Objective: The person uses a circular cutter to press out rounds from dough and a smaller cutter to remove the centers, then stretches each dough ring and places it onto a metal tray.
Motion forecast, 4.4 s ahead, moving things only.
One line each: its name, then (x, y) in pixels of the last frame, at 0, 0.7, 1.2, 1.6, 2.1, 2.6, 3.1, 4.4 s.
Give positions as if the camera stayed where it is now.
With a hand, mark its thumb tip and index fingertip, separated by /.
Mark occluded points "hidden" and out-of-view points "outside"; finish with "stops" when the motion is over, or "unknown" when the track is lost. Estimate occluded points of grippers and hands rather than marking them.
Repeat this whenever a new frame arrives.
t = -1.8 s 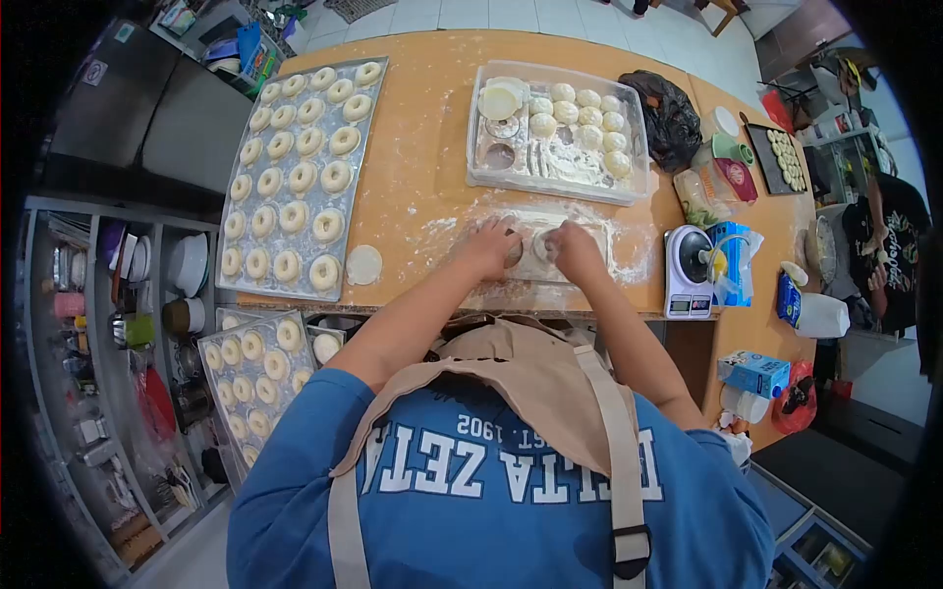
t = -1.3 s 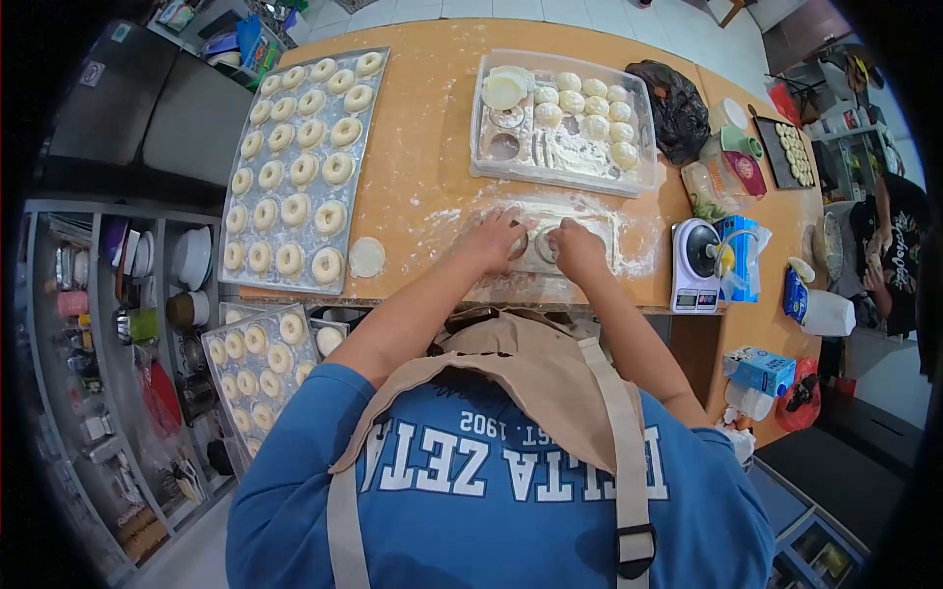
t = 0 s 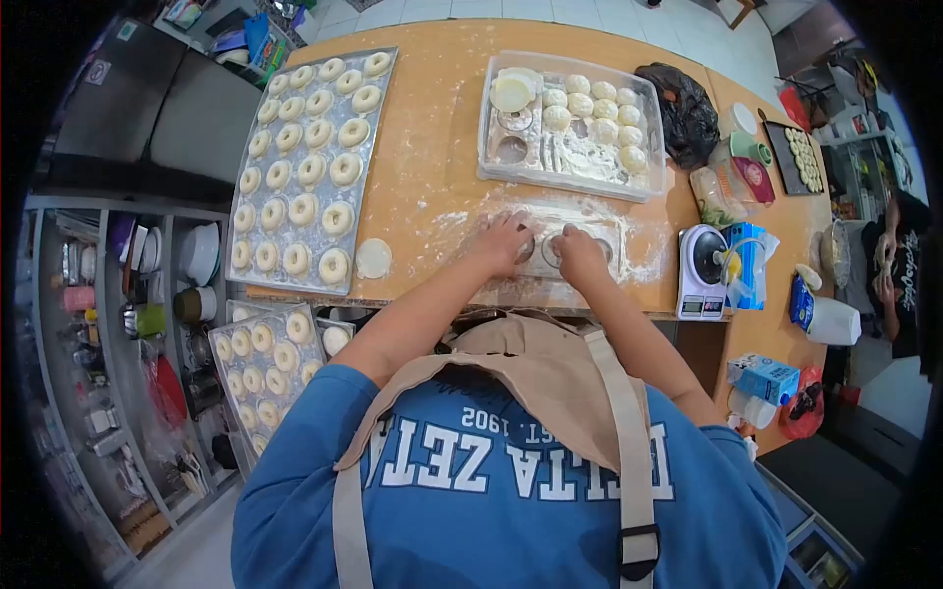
white three-hole mold plate: (558, 250) (558, 250) (558, 250) (558, 250) (558, 250) (558, 250) (514, 222) (472, 241)
round white dough press with knob: (557, 250) (560, 248) (557, 247) (642, 248) stops
piece of doughnut dough: hidden hidden hidden (557, 249) (557, 249) (557, 249) (557, 249) (591, 203)
left hand: (514, 279)/(538, 227) (513, 275)/(539, 227) (516, 276)/(538, 227) (512, 278)/(539, 226) (514, 279)/(539, 226) (513, 277)/(538, 227) (476, 275)/(466, 217) (593, 221)/(578, 185)
right hand: (564, 256)/(558, 255) (572, 253)/(563, 249) (562, 249)/(559, 248) (646, 251)/(648, 238) (570, 255)/(568, 243) (568, 255)/(564, 244) (616, 219)/(614, 214) (593, 213)/(615, 200)

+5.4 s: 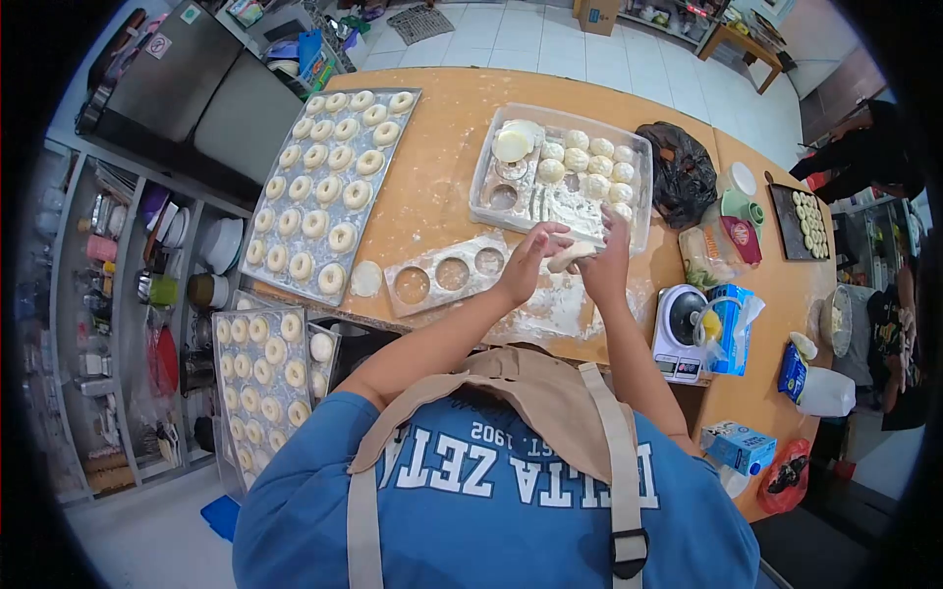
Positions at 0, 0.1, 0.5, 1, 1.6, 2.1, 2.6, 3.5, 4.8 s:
piece of doughnut dough: (572, 256) (562, 260) (536, 247) (341, 293) (256, 436) (248, 454) (255, 449) (254, 444) (279, 452)
left hand: (540, 228)/(566, 230) (534, 221)/(564, 226) (494, 219)/(522, 226) (289, 313)/(317, 298) (218, 462)/(232, 444) (230, 494)/(229, 470) (226, 488)/(229, 465) (229, 484)/(229, 466) (248, 488)/(251, 469)
right hand: (567, 252)/(598, 210) (565, 259)/(586, 211) (533, 252)/(536, 222) (296, 294)/(308, 288) (215, 448)/(223, 445) (218, 463)/(225, 464) (218, 466)/(223, 465) (218, 457)/(224, 455) (241, 477)/(251, 475)

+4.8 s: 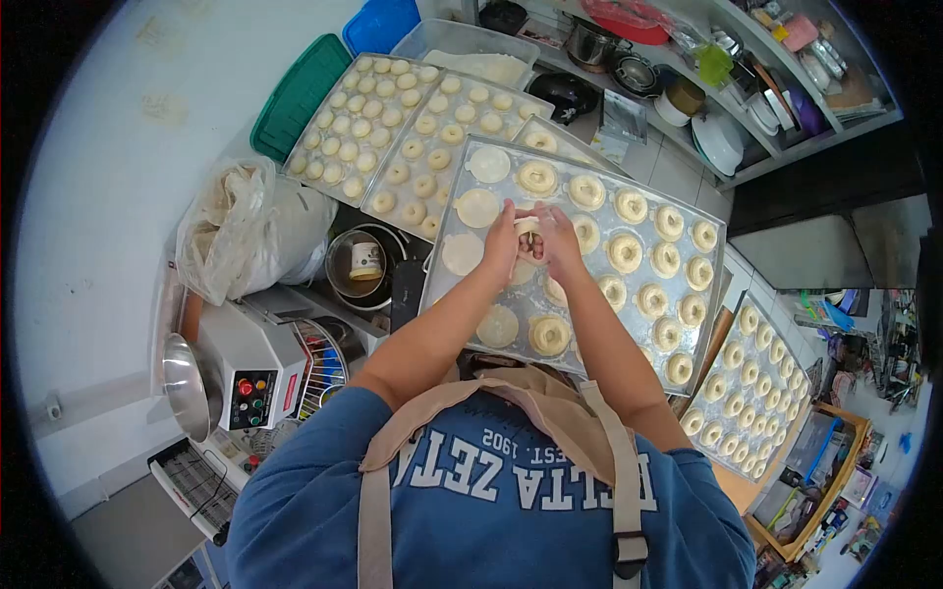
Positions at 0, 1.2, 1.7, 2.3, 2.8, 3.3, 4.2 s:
piece of doughnut dough: (529, 234) (533, 225) (530, 222) (532, 225) (544, 218) (544, 218) hidden
left hand: (508, 201)/(535, 215) (523, 243)/(538, 217) (517, 240)/(526, 216) (516, 242)/(526, 212) (544, 267)/(549, 216) (556, 266)/(546, 218) (632, 523)/(662, 520)
right hand: (535, 206)/(529, 218) (559, 226)/(552, 207) (541, 238)/(529, 222) (550, 238)/(546, 211) (614, 281)/(630, 259) (677, 429)/(701, 413) (666, 575)/(668, 573)

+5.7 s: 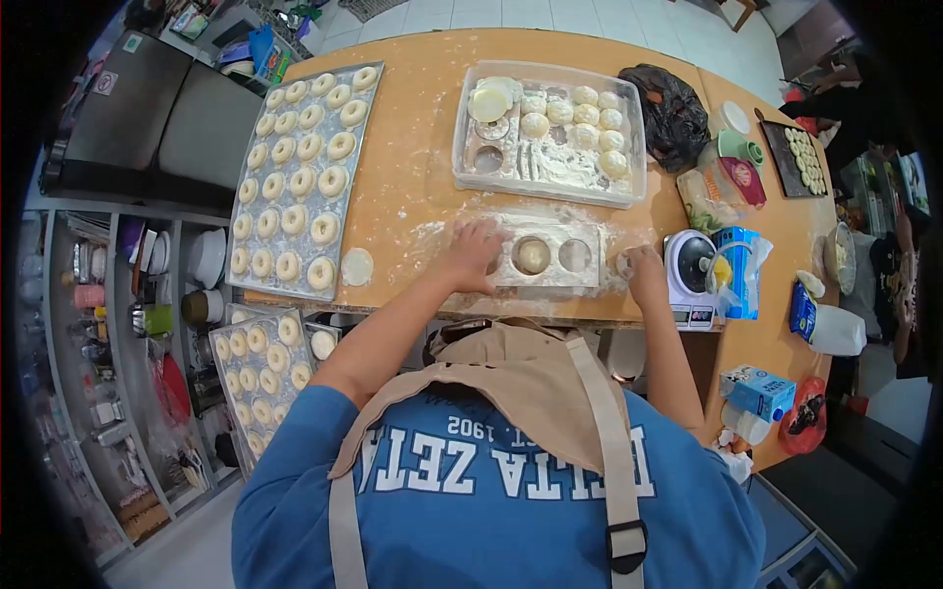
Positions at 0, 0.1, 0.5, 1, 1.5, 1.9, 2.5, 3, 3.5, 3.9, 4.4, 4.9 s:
round white dough press with knob: (626, 264) (632, 266) (584, 256) (528, 257) (530, 255) (530, 255) (531, 255) (546, 252) (532, 253) stops
right hand: (635, 268)/(628, 256) (638, 267)/(633, 259) (589, 263)/(586, 249) (540, 263)/(528, 255) (542, 259)/(533, 251) (543, 260)/(532, 255) (541, 263)/(532, 260) (553, 254)/(545, 247) (541, 261)/(535, 258) (543, 253)/(534, 249) (544, 259)/(531, 253) (540, 259)/(531, 256)

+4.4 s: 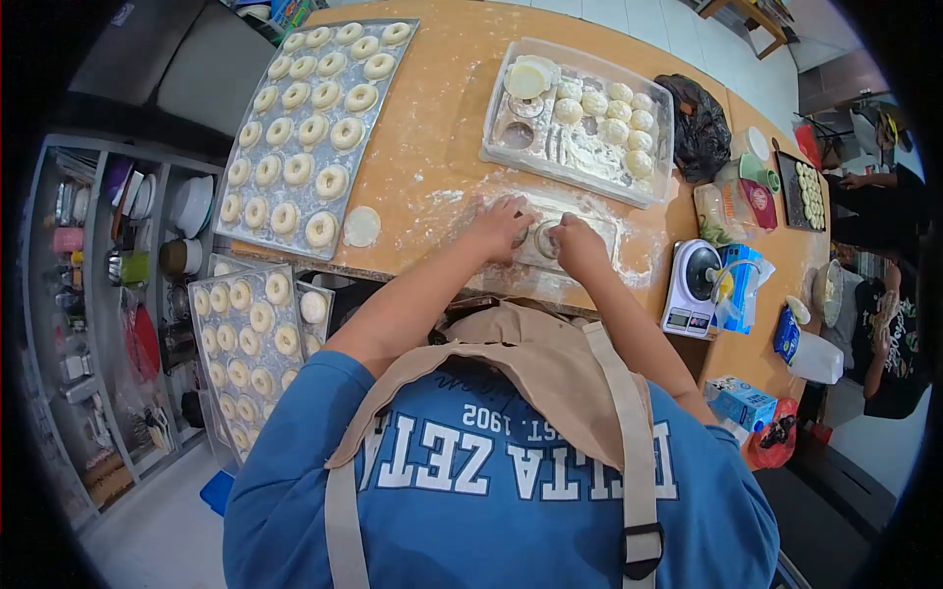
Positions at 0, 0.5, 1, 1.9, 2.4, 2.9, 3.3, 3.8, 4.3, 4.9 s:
white three-hole mold plate: (554, 239) (554, 239) (554, 239) (554, 239) (554, 239) (554, 239) (503, 212) (461, 220) stops
round white dough press with knob: (551, 239) (552, 239) (565, 237) (637, 248) stops
piece of doughnut dough: (549, 240) (549, 240) (549, 240) (549, 240) (549, 240) (549, 240) (549, 240) (548, 244) (588, 214) (595, 191)
right hand: (564, 245)/(551, 237) (560, 244)/(550, 240) (573, 242)/(563, 235) (641, 249)/(640, 238) (568, 250)/(557, 224) (563, 237)/(559, 218) (608, 226)/(606, 221) (560, 244)/(556, 232) (580, 227)/(596, 210) (595, 198)/(613, 177)

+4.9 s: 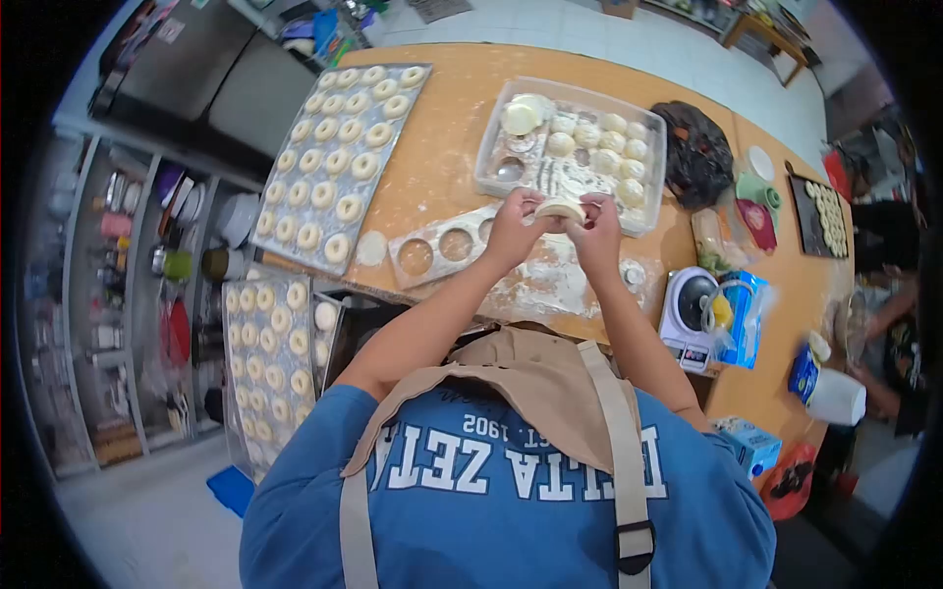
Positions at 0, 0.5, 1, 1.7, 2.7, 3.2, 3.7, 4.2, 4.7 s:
piece of doughnut dough: (560, 214) (450, 224) (259, 344) (254, 451) (255, 451) (247, 452) (247, 451) (253, 452) (264, 456)
left hand: (551, 221)/(542, 198) (416, 203)/(446, 190) (239, 353)/(257, 327) (251, 468)/(256, 445) (242, 456)/(252, 437) (244, 462)/(247, 445) (238, 466)/(241, 447) (242, 459)/(250, 441) (247, 462)/(257, 445)
right hand: (562, 221)/(581, 200) (458, 210)/(468, 162) (275, 329)/(253, 301) (231, 445)/(242, 441) (237, 451)/(250, 451) (234, 444)/(240, 444) (230, 438)/(235, 437) (236, 442)/(243, 442) (249, 446)/(256, 447)

